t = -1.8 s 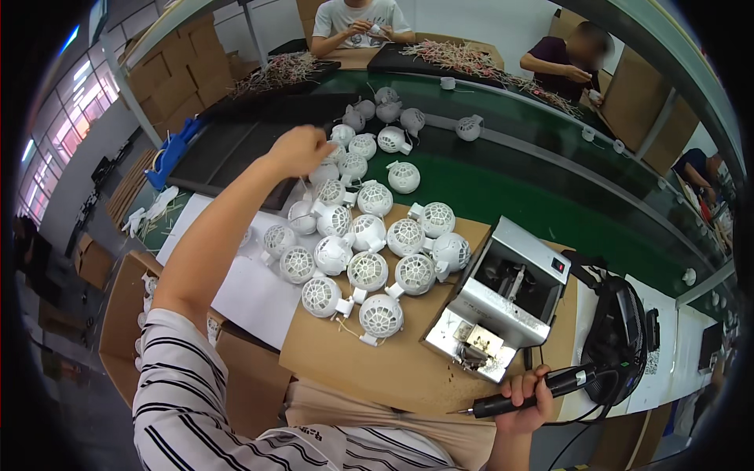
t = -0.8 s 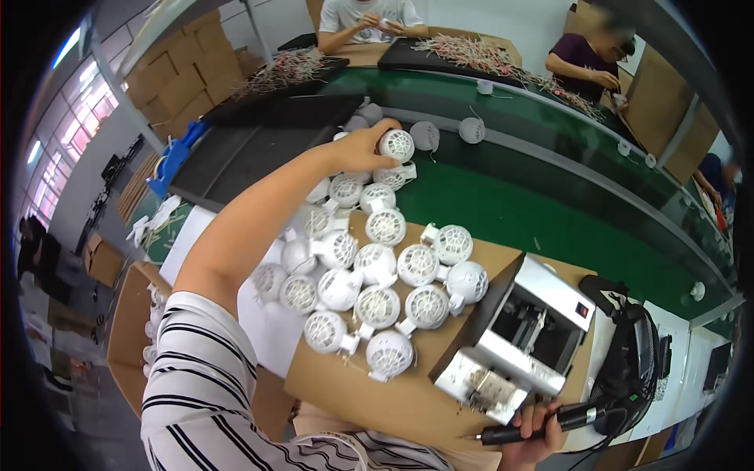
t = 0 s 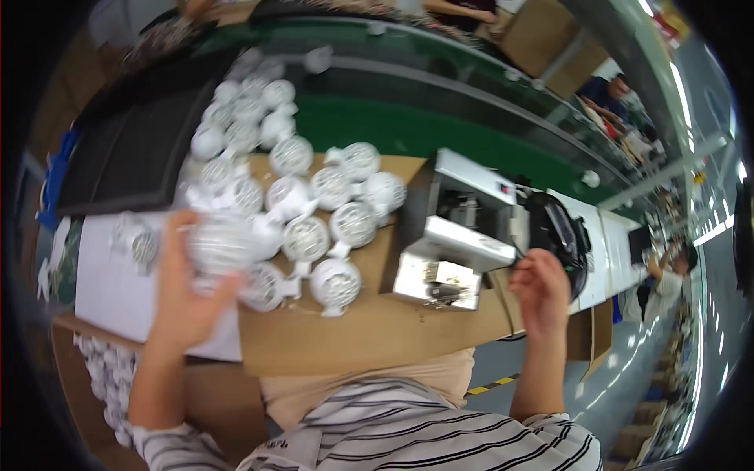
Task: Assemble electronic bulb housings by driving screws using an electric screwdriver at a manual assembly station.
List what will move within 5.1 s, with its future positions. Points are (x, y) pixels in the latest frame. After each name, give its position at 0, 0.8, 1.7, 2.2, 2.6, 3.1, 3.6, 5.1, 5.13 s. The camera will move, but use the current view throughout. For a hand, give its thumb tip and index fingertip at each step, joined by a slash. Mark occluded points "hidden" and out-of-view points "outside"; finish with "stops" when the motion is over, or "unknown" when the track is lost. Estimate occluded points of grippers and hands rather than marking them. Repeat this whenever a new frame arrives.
white bulb housing: hidden (195, 128) (110, 115) (110, 115) (110, 115) (110, 115) (110, 115) hidden hidden
white bulb housing: hidden (222, 100) (141, 95) stops
white bulb housing: hidden hidden (248, 80) (186, 63) (132, 165) (132, 165) (132, 165) hidden hidden
white bulb housing: hidden hidden hidden hidden (243, 94) (221, 75) (126, 124) hidden hidden
white bulb housing: hidden hidden hidden hidden hidden hidden (183, 63) (148, 107) (148, 107)
white bulb housing: hidden hidden hidden (189, 141) (189, 141) (189, 141) (194, 137) (129, 129) (128, 130)
left hand: (235, 281)/(210, 219) (269, 99)/(239, 103) (247, 100)/(231, 76) (169, 80)/(163, 80) (235, 117)/(233, 98) (230, 84)/(221, 64) (182, 142)/(184, 114) (146, 152)/(133, 124) (152, 157)/(140, 128)
right hand: (538, 260)/(529, 253) (270, 77)/(271, 81) (244, 61)/(250, 66) (209, 17)/(214, 35) (226, 67)/(237, 66) (224, 89)/(238, 88) (179, 52)/(204, 43) (273, 60)/(290, 52) (277, 54)/(296, 50)

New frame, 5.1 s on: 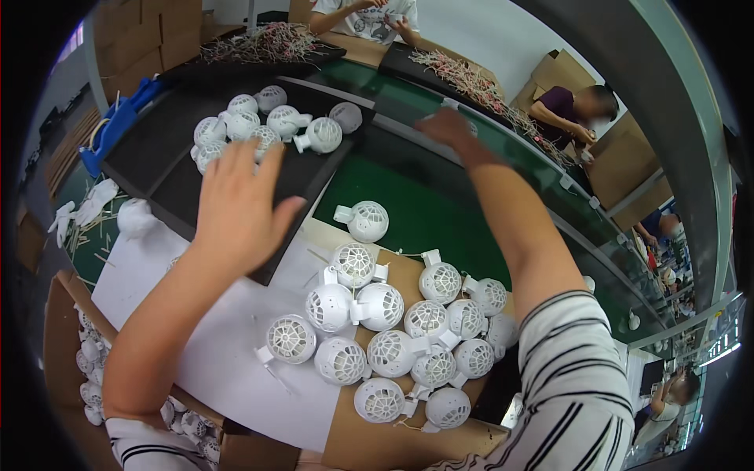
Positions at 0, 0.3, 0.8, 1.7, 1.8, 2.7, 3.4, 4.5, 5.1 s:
black electric screwdriver: hidden hidden hidden (572, 399) (572, 399) (572, 399) outside (552, 439) (592, 456)
white bulb housing: hidden hidden hidden (593, 312) (593, 312) (593, 312) (593, 312) (506, 207) (459, 463)
white bulb housing: (231, 302) (231, 302) (231, 302) (208, 340) (190, 341) hidden hidden hidden hidden
white bulb housing: (135, 218) (135, 218) (92, 218) (184, 181) (184, 181) hidden hidden hidden hidden
left hand: (284, 195)/(284, 151) (319, 206)/(316, 174) (105, 213)/(87, 199) (202, 262)/(182, 247) (199, 235)/(178, 221) (342, 434)/(341, 433) outside/(569, 457) (507, 238)/(501, 191) (439, 470)/(473, 451)
right hand: (420, 127)/(435, 130) (462, 142)/(467, 144) (448, 115)/(454, 101) (324, 202)/(348, 169) (330, 175)/(355, 166) (574, 422)/(595, 409) outside (571, 438)/(574, 418) (610, 464)/(624, 444)

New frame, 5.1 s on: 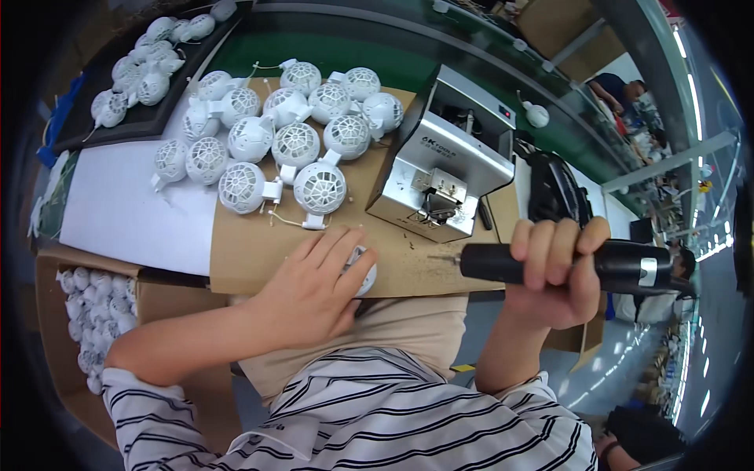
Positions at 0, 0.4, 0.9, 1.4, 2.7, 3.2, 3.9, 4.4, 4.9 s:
black electric screwdriver: (565, 265) (563, 258) (512, 298) (489, 314) (557, 261) (504, 295) (494, 282) (519, 243) (493, 257)
white bulb housing: (357, 271) (349, 268) (344, 266) (349, 265) (337, 258) (345, 263) (354, 258) (343, 290) (85, 345)
left hand: (356, 300)/(376, 256) (349, 294)/(364, 243) (352, 289)/(348, 238) (353, 283)/(347, 238) (348, 282)/(339, 253) (351, 285)/(331, 267) (353, 282)/(342, 257) (343, 302)/(345, 254) (95, 335)/(72, 335)
right hand: (590, 254)/(596, 205) (529, 210)/(552, 180) (479, 300)/(509, 219) (441, 332)/(463, 247) (522, 221)/(555, 174) (465, 302)/(487, 221) (403, 284)/(449, 228) (548, 246)/(548, 208) (516, 244)/(513, 227)

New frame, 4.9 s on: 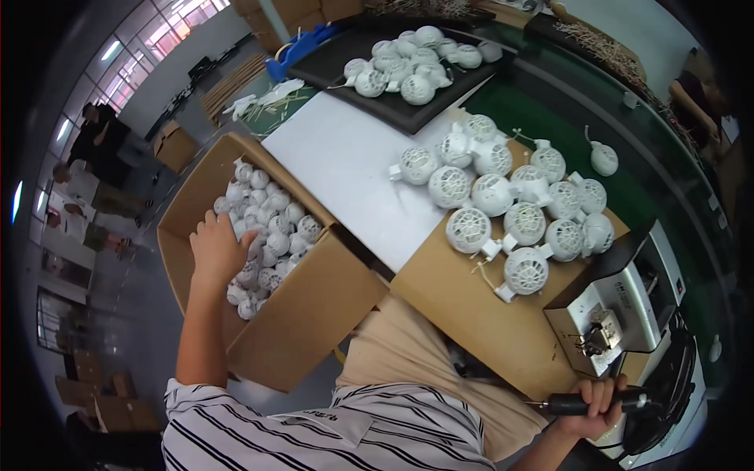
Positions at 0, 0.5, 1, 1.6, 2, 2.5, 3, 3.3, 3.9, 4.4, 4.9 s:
black electric screwdriver: (595, 403) (595, 398) (599, 408) (635, 419) (602, 420) (585, 412) (587, 436) (576, 458) (598, 434) (631, 434) (607, 432)
white bulb housing: (469, 230) (469, 230) (472, 301) (521, 353) (523, 350) (522, 351) (509, 339) (519, 346) (522, 352) stops
left hand: (248, 231)/(225, 214) (481, 233)/(491, 206) (460, 325)/(506, 278) (502, 367)/(538, 336) (508, 363)/(541, 335) (508, 363)/(540, 338) (498, 360)/(529, 336) (510, 365)/(543, 341) (519, 352)/(542, 343) (503, 364)/(541, 349) (504, 364)/(544, 346)
right hand: (619, 403)/(627, 388) (612, 397)/(620, 376) (621, 401)/(630, 383) (650, 371)/(683, 352) (615, 418)/(663, 388) (590, 416)/(641, 378) (554, 390)/(587, 380) (541, 414)/(586, 402) (581, 395)/(617, 385) (641, 399)/(674, 392) (617, 413)/(666, 396)

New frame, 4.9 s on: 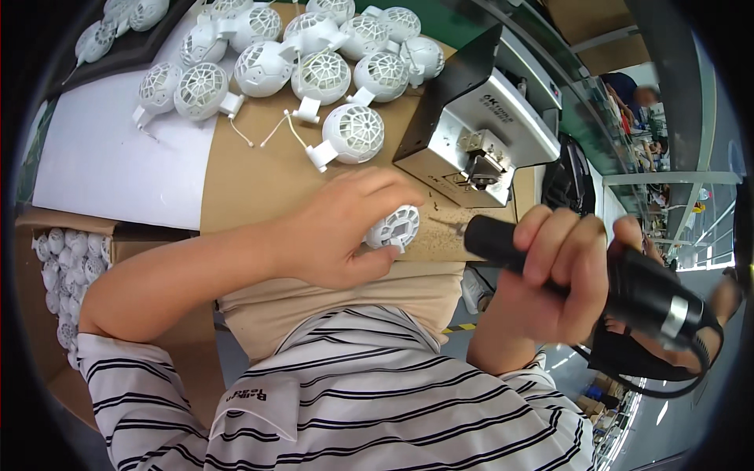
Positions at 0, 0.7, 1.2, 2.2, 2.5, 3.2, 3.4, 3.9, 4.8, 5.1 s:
black electric screwdriver: (583, 271) (542, 283) (549, 276) (596, 230) (545, 278) (583, 302) (545, 250) (503, 228) (625, 267) (601, 241)
white bulb housing: (394, 226) (391, 222) (395, 223) (387, 223) (394, 224) (393, 235) (294, 282) hidden hidden hidden
white bulb housing: (160, 88) (160, 88) (160, 88) (160, 88) (160, 88) (160, 88) (160, 88) (160, 88) (378, 221) (365, 215)
left hand: (384, 246)/(418, 202) (384, 241)/(420, 198) (389, 245)/(421, 197) (383, 244)/(417, 199) (385, 244)/(417, 198) (382, 255)/(414, 213) (301, 310)/(304, 236) (77, 242)/(53, 211) (369, 252)/(389, 196) (365, 245)/(378, 188)
right hand: (583, 246)/(633, 207) (551, 284)/(615, 238) (583, 269)/(623, 224) (595, 204)/(620, 164) (565, 268)/(603, 224) (571, 314)/(619, 284) (567, 247)/(571, 221) (519, 211)/(516, 199) (610, 226)/(630, 218) (579, 192)/(606, 174)

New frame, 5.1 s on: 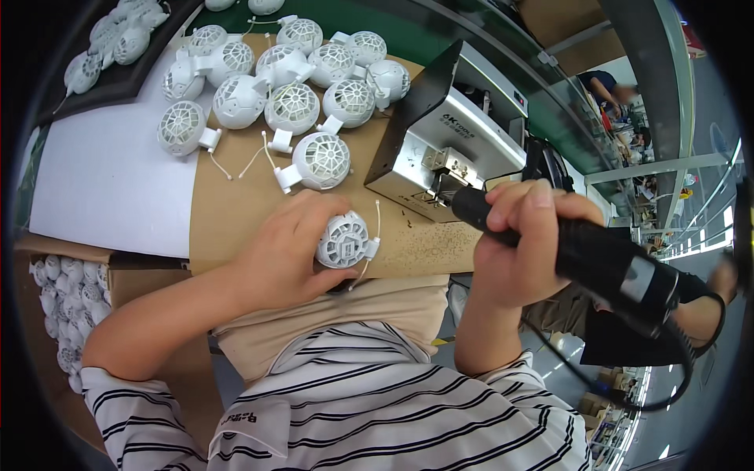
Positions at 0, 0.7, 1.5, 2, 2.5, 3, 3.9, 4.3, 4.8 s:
black electric screwdriver: (565, 247) (489, 283) (555, 257) (501, 309) (469, 315) (546, 303) (493, 243) (517, 233) (491, 243)
white bulb housing: (342, 239) (344, 239) (341, 243) (343, 236) (343, 238) (317, 276) hidden hidden hidden
left hand: (344, 267)/(352, 213) (348, 263)/(355, 209) (349, 265)/(360, 223) (340, 234)/(358, 214) (342, 233)/(356, 213) (321, 273)/(322, 247) (469, 329)/(489, 304) (437, 266)/(452, 241) (287, 81)/(299, 78)
right hand: (540, 202)/(567, 182) (487, 268)/(545, 222) (542, 215)/(579, 195) (510, 315)/(568, 277) (462, 312)/(517, 278) (562, 317)/(580, 280) (511, 229)/(512, 215) stops

